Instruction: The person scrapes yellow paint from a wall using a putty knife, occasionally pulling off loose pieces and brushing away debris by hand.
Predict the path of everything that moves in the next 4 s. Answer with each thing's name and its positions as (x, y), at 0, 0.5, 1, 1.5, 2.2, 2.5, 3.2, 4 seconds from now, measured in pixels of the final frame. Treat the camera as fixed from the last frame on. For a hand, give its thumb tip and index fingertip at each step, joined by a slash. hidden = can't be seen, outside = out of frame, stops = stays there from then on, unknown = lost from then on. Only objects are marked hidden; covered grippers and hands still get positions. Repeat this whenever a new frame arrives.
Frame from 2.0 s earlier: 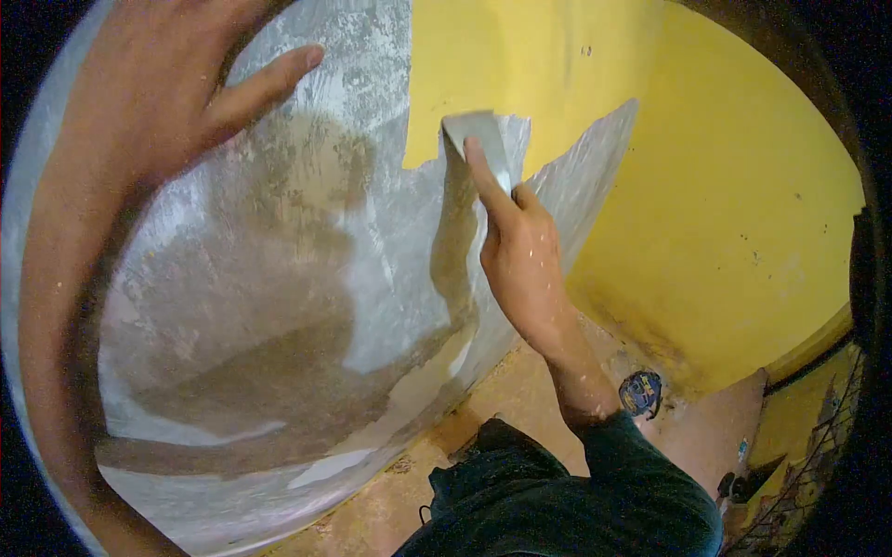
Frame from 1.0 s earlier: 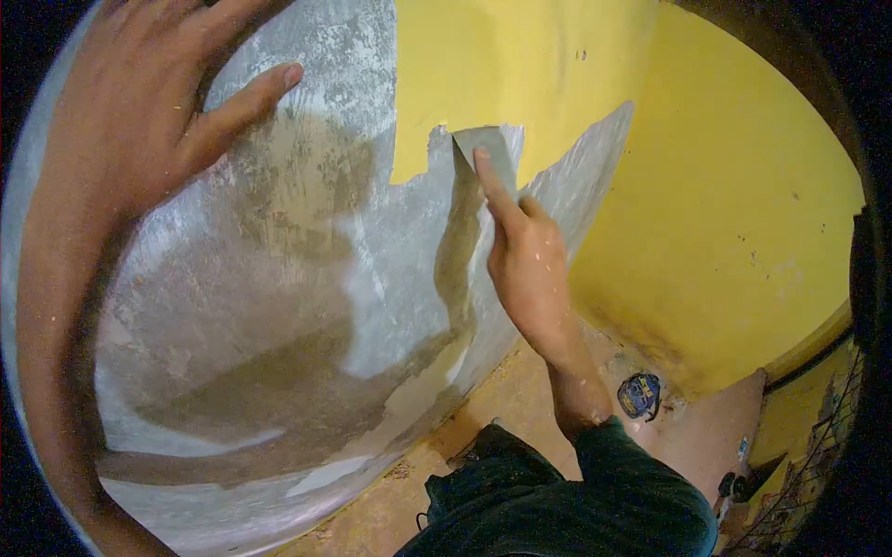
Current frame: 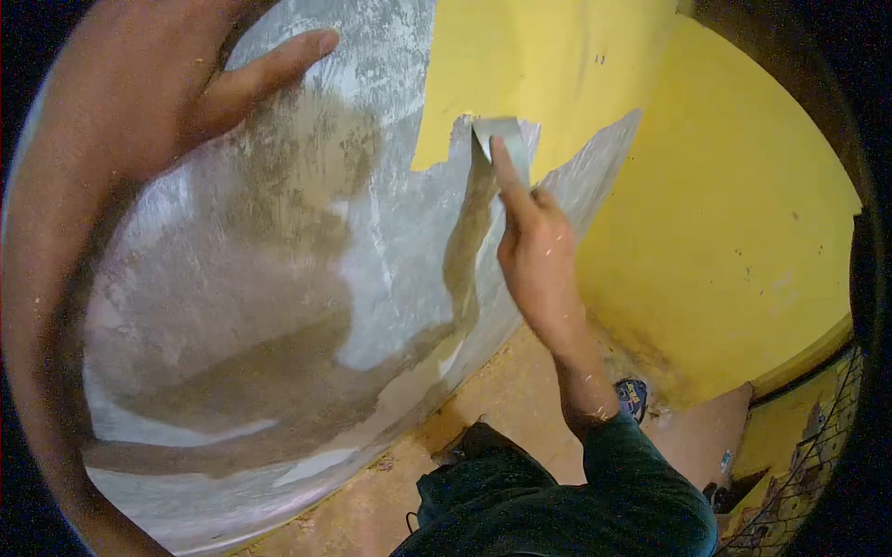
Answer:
metal putty knife with yellow handle: (513, 163) (507, 166) (611, 255) (615, 280) (481, 233) (479, 218) (487, 209) (480, 199)
left hand: (276, 17)/outside (263, 15)/outside (430, 263)/(474, 208) (408, 192)/(478, 128) unknown
right hand: (515, 214)/(496, 149) (505, 224)/(489, 150) (596, 264)/(599, 222) (607, 290)/(610, 243) (475, 247)/(471, 199) (470, 235)/(464, 182) (480, 238)/(473, 181) (475, 245)/(468, 186)

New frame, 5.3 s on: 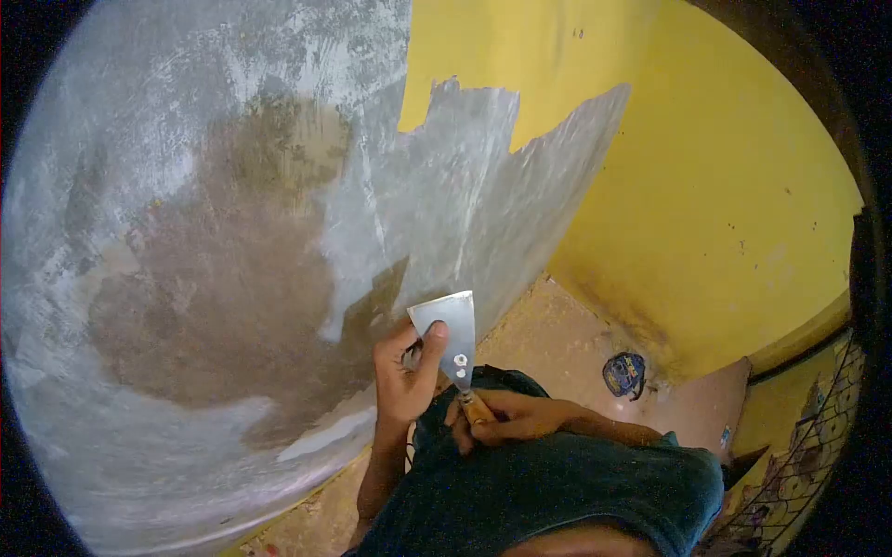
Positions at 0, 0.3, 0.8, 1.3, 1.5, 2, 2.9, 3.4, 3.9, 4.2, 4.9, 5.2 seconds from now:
metal putty knife with yellow handle: (456, 355) (448, 241) (429, 217) (419, 187) (417, 207) (413, 203) (423, 195) (455, 194) (463, 177) (469, 172) stops
left hand: (445, 324)/(450, 328) (433, 211)/(437, 243) (410, 201)/(418, 237) (402, 177)/(414, 218) (395, 183)/(413, 227) (394, 182)/(409, 227) (403, 179)/(421, 224) (438, 171)/(441, 218) (452, 155)/(447, 205) (456, 150)/(453, 202) (455, 141)/(450, 194) (452, 141)/(445, 192)
right hand: (471, 428)/(444, 414) (470, 286)/(442, 315) (458, 269)/(432, 266) (445, 245)/(431, 207) (444, 263)/(429, 222) (437, 268)/(421, 222) (449, 256)/(436, 204) (473, 246)/(459, 202) (479, 234)/(472, 186) (486, 228)/(476, 183) (486, 214)/(478, 169) (485, 216)/(475, 172)

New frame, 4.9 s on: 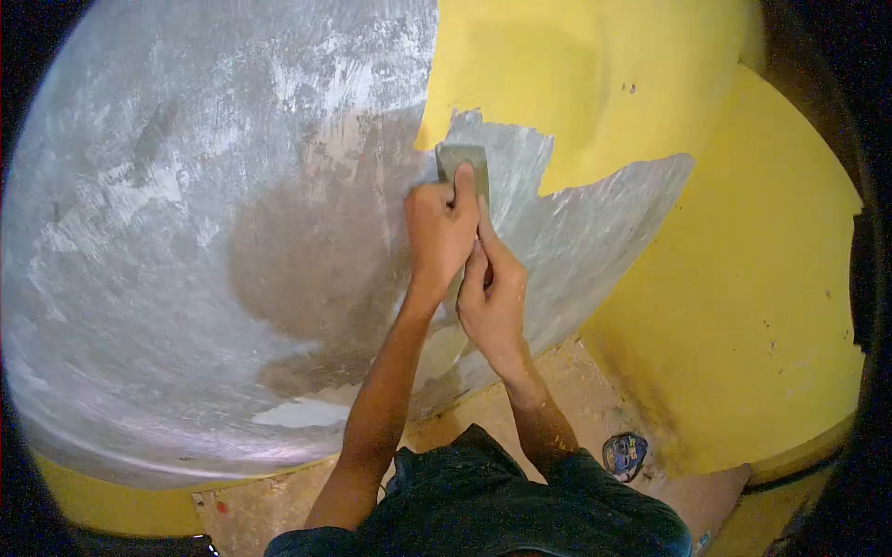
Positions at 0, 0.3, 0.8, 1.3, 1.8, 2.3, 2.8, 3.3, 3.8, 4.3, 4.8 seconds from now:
metal putty knife with yellow handle: (478, 195) (479, 196) (480, 197) (487, 164) (487, 187) (488, 164) (471, 186) (477, 163) (468, 157) (491, 188) (507, 169)
left hand: (469, 169)/(459, 217) (468, 168)/(456, 215) (471, 167)/(460, 214) (478, 140)/(466, 188) (483, 150)/(469, 196) (475, 138)/(465, 188) (463, 147)/(455, 199) (463, 138)/(459, 197) (452, 130)/(450, 194) (482, 152)/(466, 200) (499, 142)/(481, 186)
right hand: (482, 240)/(483, 198) (480, 243)/(481, 200) (481, 245)/(481, 201) (483, 227)/(483, 182) (487, 230)/(490, 185) (492, 218)/(496, 165) (483, 227)/(479, 181) (485, 223)/(480, 171) (476, 214)/(473, 158) (490, 229)/(490, 181) (503, 219)/(502, 177)

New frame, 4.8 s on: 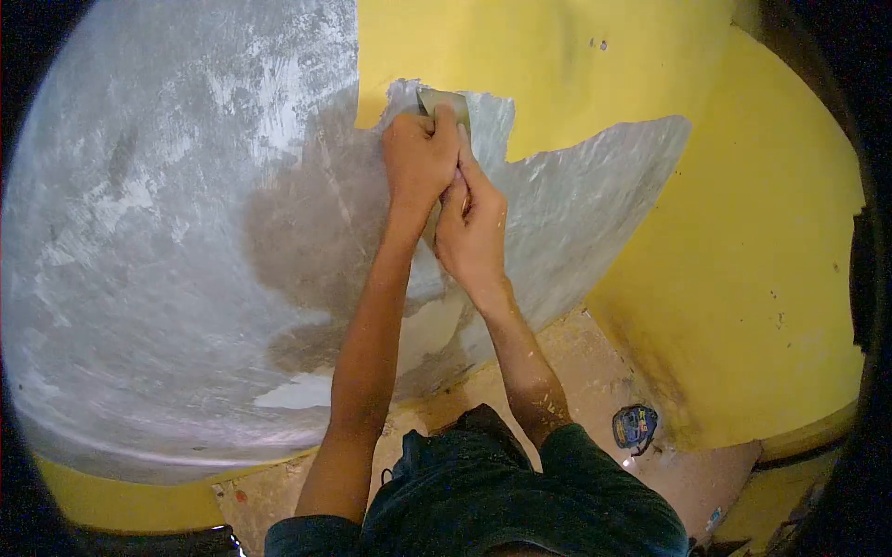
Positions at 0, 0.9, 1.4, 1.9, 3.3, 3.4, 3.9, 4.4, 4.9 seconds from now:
metal putty knife with yellow handle: (457, 136) (431, 131) (419, 139) (424, 130) (437, 137) (441, 168) (428, 170) (423, 158) (424, 140)
left hand: (446, 110)/(435, 157) (417, 103)/(416, 156) (408, 103)/(406, 157) (411, 98)/(406, 151) (430, 118)/(423, 170) (433, 141)/(424, 190) (264, 94)/(259, 140) unknown
right hand: (454, 187)/(452, 145) (437, 183)/(432, 133) (423, 194)/(424, 133) (428, 178)/(427, 128) (440, 192)/(442, 143) (444, 211)/(447, 164) (433, 217)/(427, 161) (430, 208)/(418, 149) (428, 199)/(417, 137)

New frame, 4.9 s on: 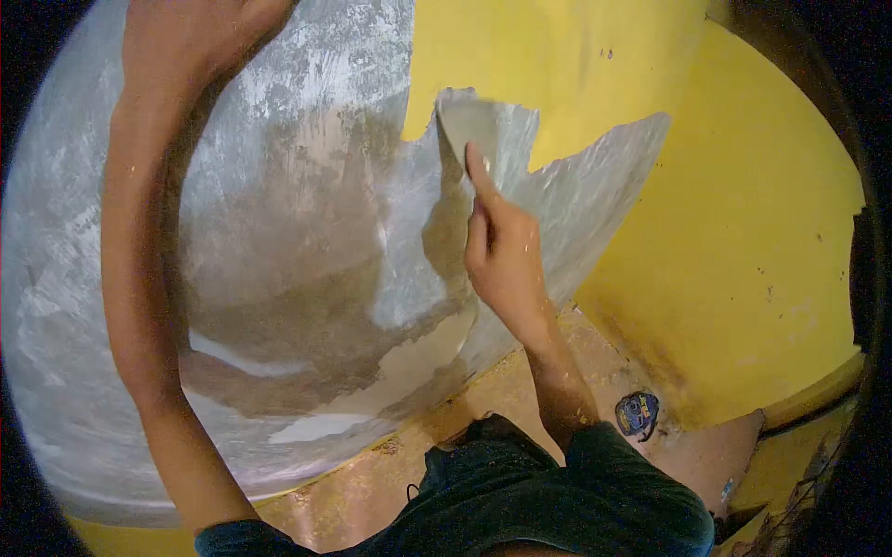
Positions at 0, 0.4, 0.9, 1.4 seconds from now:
metal putty knife with yellow handle: (478, 153) (470, 179) (467, 179) (462, 189)
right hand: (482, 215)/(472, 151) (478, 222)/(469, 160) (474, 226)/(464, 161) (469, 238)/(460, 174)

